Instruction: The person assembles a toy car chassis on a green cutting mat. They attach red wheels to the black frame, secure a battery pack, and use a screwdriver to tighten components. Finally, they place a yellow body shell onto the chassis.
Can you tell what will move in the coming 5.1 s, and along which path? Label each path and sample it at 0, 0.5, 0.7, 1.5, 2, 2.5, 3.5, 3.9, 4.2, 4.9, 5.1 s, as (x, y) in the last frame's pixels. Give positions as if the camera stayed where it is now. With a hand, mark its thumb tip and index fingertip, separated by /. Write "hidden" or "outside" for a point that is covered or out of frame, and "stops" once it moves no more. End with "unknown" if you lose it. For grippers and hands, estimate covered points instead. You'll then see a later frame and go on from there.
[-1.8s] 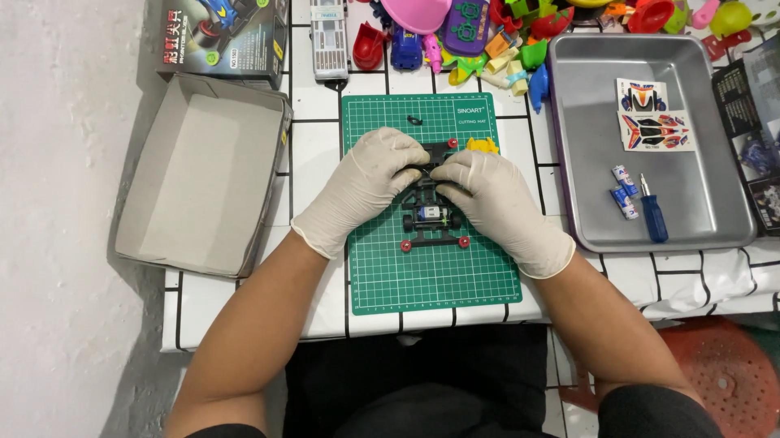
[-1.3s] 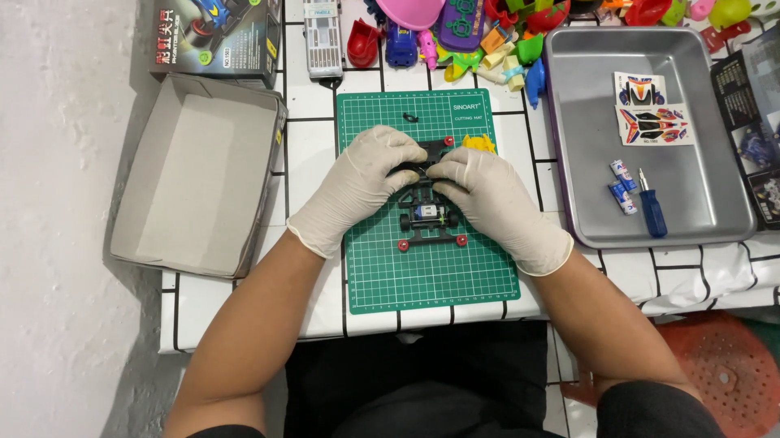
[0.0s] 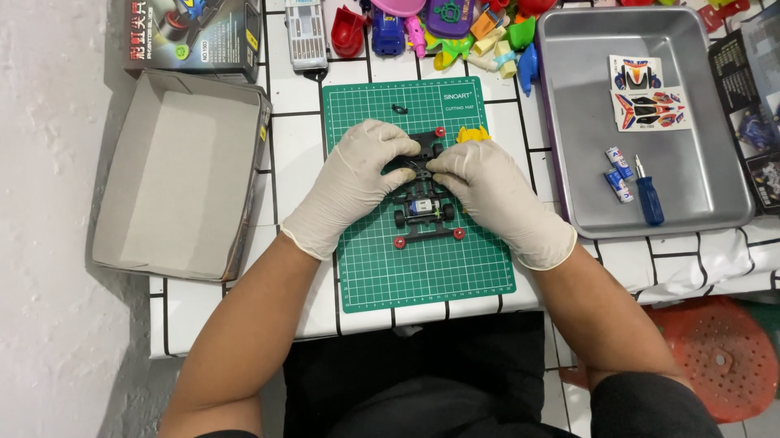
yellow car body shell: (473, 136) (473, 136) (473, 136) (473, 136) (473, 136) (476, 170) (468, 166) (474, 161) (444, 184) (436, 189) (435, 187)
left hand: (415, 174)/(416, 158) (415, 177)/(416, 160) (415, 177)/(419, 160) (421, 180)/(415, 169) (419, 178)/(414, 170) (421, 177)/(420, 159) (399, 148)/(400, 106) (400, 165)/(404, 112) (397, 163)/(405, 113) (407, 171)/(416, 101) (410, 169)/(414, 100)
right hand: (436, 175)/(430, 173) (438, 174)/(431, 172) (437, 175)/(428, 174) (448, 191)/(434, 160) (447, 193)/(436, 168) (478, 157)/(470, 138) (454, 198)/(476, 154) (457, 198)/(480, 149) (440, 227)/(450, 165) (431, 231)/(442, 169) (427, 229)/(443, 167)

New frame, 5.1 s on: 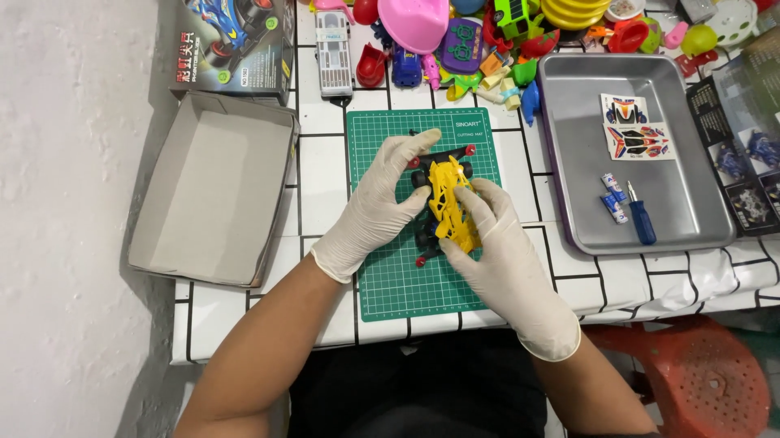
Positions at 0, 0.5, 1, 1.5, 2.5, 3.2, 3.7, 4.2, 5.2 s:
black toy car chassis with red rollers: (438, 206) (442, 201) (444, 198) (437, 192) (411, 159) (401, 158) (401, 158) (397, 155) (355, 134)
yellow car body shell: (452, 203) (450, 200) (447, 195) (441, 192) (412, 154) (403, 153) (404, 153) (401, 149) (356, 126)
small black plastic clip: (412, 131) hidden hidden hidden hidden hidden hidden hidden (399, 179)
left hand: (429, 187)/(438, 126) (431, 185)/(434, 126) (431, 186)/(432, 126) (426, 176)/(409, 118) (421, 151)/(419, 146) (407, 139)/(412, 138) (410, 143)/(412, 139) (413, 142)/(407, 136) (356, 117)/(362, 117)
right hand: (445, 241)/(459, 186) (443, 235)/(460, 185) (442, 228)/(457, 183) (455, 200)/(475, 157) (443, 138)/(441, 138) (418, 178)/(413, 164) (420, 172)/(417, 162) (415, 177)/(413, 156) (408, 180)/(409, 176)

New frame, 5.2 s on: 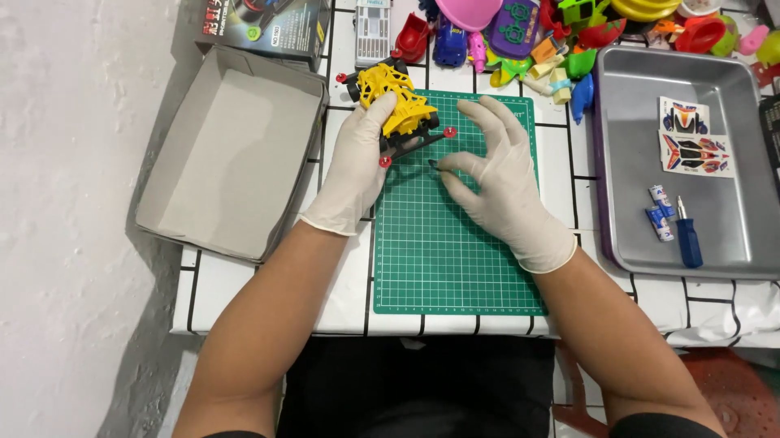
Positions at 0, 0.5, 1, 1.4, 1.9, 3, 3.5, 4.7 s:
black toy car chassis with red rollers: (394, 109) (404, 119) (416, 133) (416, 134) (416, 138) (424, 134) (423, 132) (475, 201)
yellow car body shell: (396, 100) (405, 111) (420, 122) (421, 125) (420, 127) (428, 127) (427, 124) (479, 199)
left hand: (398, 89)/(403, 91) (411, 97)/(413, 99) (426, 109)/(424, 115) (427, 109)/(424, 117) (424, 112)/(421, 123) (429, 113)/(434, 118) (430, 111)/(434, 114) (493, 212)/(459, 183)
right hand: (445, 167)/(447, 163) (431, 160)/(435, 163) (427, 169)/(432, 174) (434, 164)/(439, 173) (430, 153)/(439, 166) (446, 152)/(428, 163) (441, 151)/(428, 163) (482, 245)/(490, 215)

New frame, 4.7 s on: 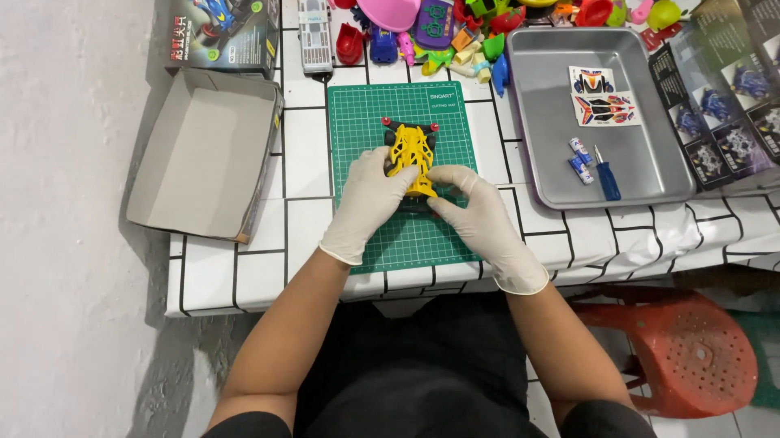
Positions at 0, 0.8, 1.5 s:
open gray cardboard box: (206, 155) (221, 153) (281, 163)
left hand: (424, 170)/(399, 154) (185, 146)/(148, 113) (220, 164)/(229, 151)
right hand: (424, 201)/(426, 175) (335, 213)/(337, 210) (331, 188)/(338, 196)

